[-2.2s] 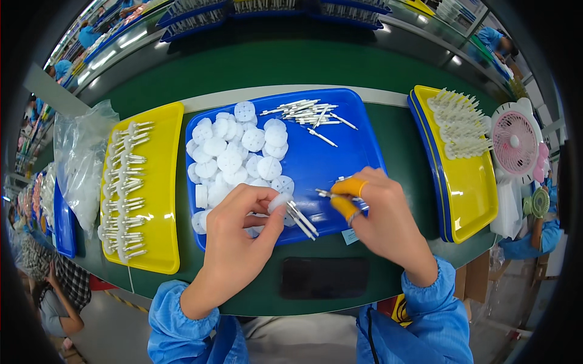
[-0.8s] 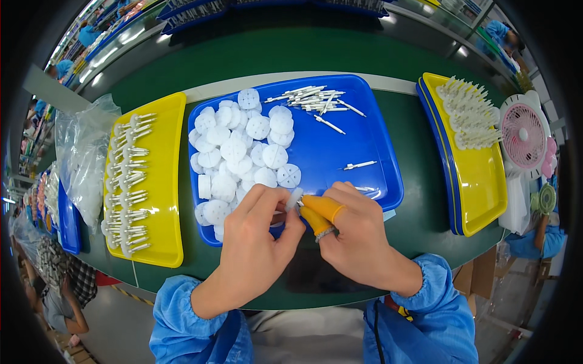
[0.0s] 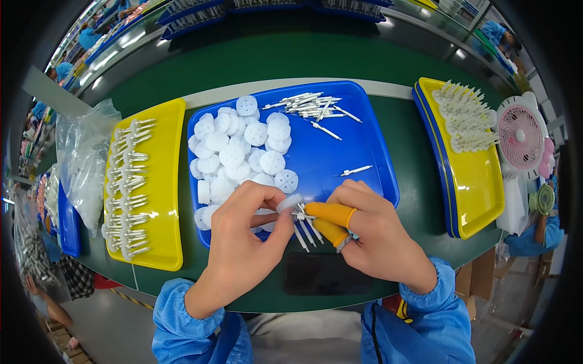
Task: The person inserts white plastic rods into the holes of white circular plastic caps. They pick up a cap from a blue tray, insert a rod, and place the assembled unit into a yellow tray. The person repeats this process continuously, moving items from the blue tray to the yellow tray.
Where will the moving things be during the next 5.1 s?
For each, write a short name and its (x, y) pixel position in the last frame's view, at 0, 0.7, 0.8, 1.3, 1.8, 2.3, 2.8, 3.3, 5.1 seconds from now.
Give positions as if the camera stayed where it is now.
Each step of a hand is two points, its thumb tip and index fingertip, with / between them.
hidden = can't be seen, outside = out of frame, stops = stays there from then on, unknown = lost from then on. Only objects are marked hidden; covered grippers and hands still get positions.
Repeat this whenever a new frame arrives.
white round plastic cap: (289, 203) (288, 204) (288, 207) (236, 187) (151, 121) stops
white round plastic cap: hidden hidden hidden hidden hidden hidden (294, 147) (294, 200) (284, 198)
white plastic rod: (356, 170) (356, 170) (356, 170) (351, 184) (358, 178) (355, 180) (349, 187) (318, 212) (304, 222)
white plastic rod: (326, 130) (326, 130) (326, 130) (326, 130) (326, 130) (326, 130) (326, 130) (326, 130) (309, 210)
left hand: (286, 211)/(283, 199) (288, 213)/(283, 204) (290, 216)/(285, 206) (253, 188)/(248, 180) (154, 118)/(148, 121) (238, 129)/(234, 115) (278, 162)/(282, 150) (291, 208)/(289, 191) (285, 206)/(282, 192)
right hand: (340, 240)/(314, 213) (326, 237)/(315, 222) (326, 240)/(317, 224) (348, 191)/(341, 176) (367, 185)/(361, 176) (358, 189)/(352, 173) (346, 200)/(337, 171) (335, 235)/(316, 206) (333, 231)/(307, 205)

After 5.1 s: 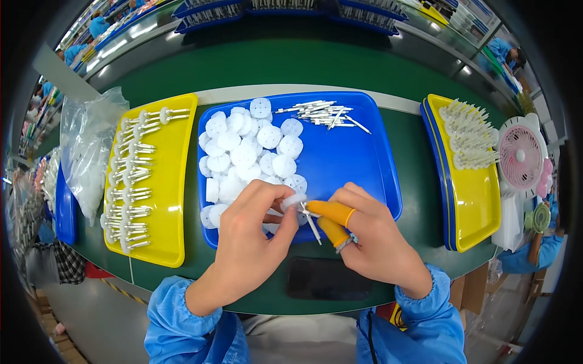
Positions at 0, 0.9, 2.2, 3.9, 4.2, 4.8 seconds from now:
white plastic rod: (312, 227) hidden (314, 226) (301, 237) (307, 232) hidden
white plastic rod: hidden hidden (338, 139) (317, 210) (317, 209) (315, 217)
left hand: (293, 209)/(292, 195) (299, 223)/(296, 210) (293, 211)/(291, 199) (289, 208)/(284, 197) (290, 209)/(286, 198) (289, 215)/(287, 207)
right hand: (338, 237)/(315, 210) (329, 237)/(313, 214) (342, 234)/(325, 211) (334, 228)/(313, 204) (339, 230)/(317, 206) (324, 239)/(314, 220)

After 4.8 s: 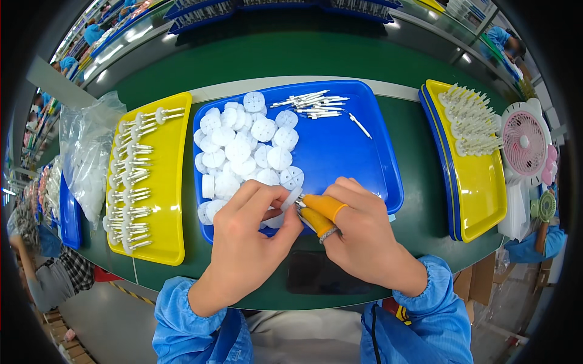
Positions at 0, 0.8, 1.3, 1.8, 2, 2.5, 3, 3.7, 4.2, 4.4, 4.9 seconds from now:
white round plastic cap: (291, 198) (189, 133) (157, 131) stops
white round plastic cap: hidden hidden (288, 121) (287, 118) (294, 150) (296, 193) (300, 204) (285, 187) (284, 187) (287, 191) (289, 193)
white plastic rod: (360, 126) (362, 124) (354, 159) (347, 170) (344, 185) (324, 202) (318, 211) (305, 205) (299, 206) (307, 208) (307, 211)
bunch of white plastic rods: (317, 104) (317, 104) (317, 104) (317, 104) (317, 104) (317, 104) (317, 104) (312, 108) (350, 179) (358, 178) (358, 178)
white plastic rod: hidden hidden hidden hidden hidden hidden hidden (285, 106) (285, 106) (285, 106) (316, 118)
left hand: (287, 209)/(284, 201) (190, 138)/(183, 134) (167, 125)/(157, 123) (290, 139)/(285, 126) (292, 154)/(290, 147) (294, 203)/(291, 191) (301, 215)/(299, 201) (283, 194)/(282, 185) (283, 194)/(282, 181) (289, 196)/(287, 182) (292, 199)/(288, 188)
right hand: (324, 233)/(312, 213) (368, 133)/(368, 122) (358, 165)/(356, 151) (351, 181)/(339, 159) (343, 196)/(335, 170) (340, 228)/(323, 199) (330, 231)/(317, 210) (328, 122)/(313, 107) (354, 176)/(348, 163) (319, 130)/(314, 121) (331, 118)/(326, 113)

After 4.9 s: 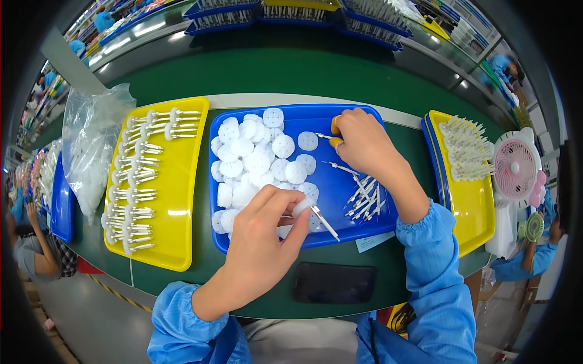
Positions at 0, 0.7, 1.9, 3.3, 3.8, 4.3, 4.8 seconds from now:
white plastic rod: (326, 224) (322, 232) (323, 221) hidden (315, 231) (311, 241) hidden
white plastic rod: (330, 137) (335, 219) (333, 218) hidden (327, 226) (325, 236) hidden
white plastic rod: (343, 168) (343, 168) (343, 168) (343, 168) (343, 166) (325, 216) (325, 214)
white plastic rod: hidden hidden (365, 185) (324, 225) (322, 223) (324, 234) hidden
left hand: (306, 213)/(303, 202) (305, 212)/(306, 201) (299, 213)/(298, 202) (301, 227)/(302, 217) (299, 212)/(298, 202) (299, 213)/(297, 203) (302, 218)/(299, 209)
right hand: (340, 139)/(336, 133) (344, 242)/(328, 217) (361, 198)/(359, 186) (336, 253)/(333, 237) (349, 174)/(344, 161) (343, 241)/(324, 216) (337, 239)/(323, 217)

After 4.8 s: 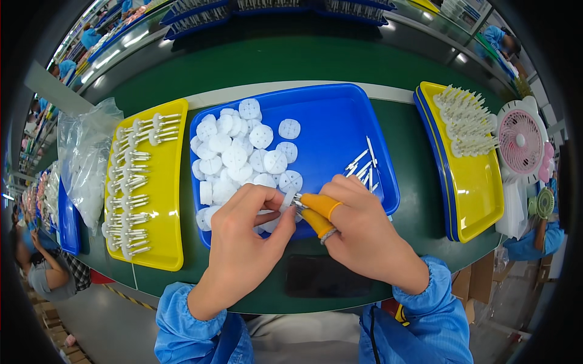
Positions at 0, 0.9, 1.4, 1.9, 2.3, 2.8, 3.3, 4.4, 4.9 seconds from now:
white round plastic cap: (288, 200) (205, 161) (152, 152) stops
white round plastic cap: (289, 128) (289, 128) (289, 128) (289, 128) (295, 123) (300, 197) (296, 202) (292, 200) (297, 204)
bunch of white plastic rods: (363, 171) (363, 171) (363, 171) (363, 171) (363, 171) (363, 171) (363, 171) (353, 187) (347, 183)
white plastic rod: hidden hidden (363, 157) (357, 161) (354, 165) (318, 210) (319, 208) (311, 219) (316, 224)
left hand: (285, 210)/(280, 202) (211, 166)/(202, 161) (155, 151)/(150, 153) (276, 137)/(266, 124) (297, 126)/(294, 115) (299, 208)/(300, 191) (295, 211)/(290, 199) (288, 210)/(290, 193) (296, 212)/(293, 200)
right hand: (326, 230)/(307, 207) (381, 167)/(364, 153) (377, 163)/(364, 150) (366, 171)/(351, 151) (369, 182)/(350, 152) (337, 233)/(317, 204) (336, 234)/(319, 207) (382, 199)/(373, 192) (367, 210)/(356, 201)

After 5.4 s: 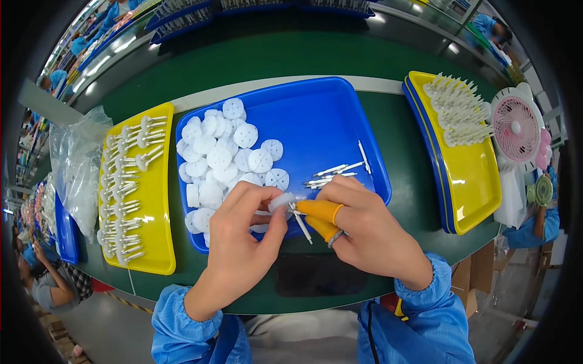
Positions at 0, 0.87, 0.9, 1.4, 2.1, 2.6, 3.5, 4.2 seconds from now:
white round plastic cap: (281, 202) (286, 208) (286, 208) (279, 199) (286, 206) (289, 212) (286, 205) (284, 202)
white plastic rod: (302, 226) (301, 224) (301, 224) (301, 223) (308, 224) (305, 229) (298, 238) hidden
white plastic rod: (306, 213) (304, 216) (304, 215) (304, 219) hidden hidden (305, 233) hidden
white plastic rod: hidden hidden hidden (345, 191) (311, 207) (307, 221) (312, 228) hidden
left hand: (280, 209)/(280, 196) (287, 218)/(282, 210) (287, 218)/(283, 210) (281, 209)/(277, 200) (284, 218)/(278, 207) (290, 227)/(285, 213) (282, 214)/(281, 203) (283, 213)/(277, 205)
right hand: (330, 235)/(307, 210) (316, 234)/(300, 213) (315, 232)/(298, 211) (360, 199)/(348, 188) (329, 229)/(307, 204) (320, 235)/(300, 215) (337, 237)/(308, 205) (334, 235)/(312, 207)

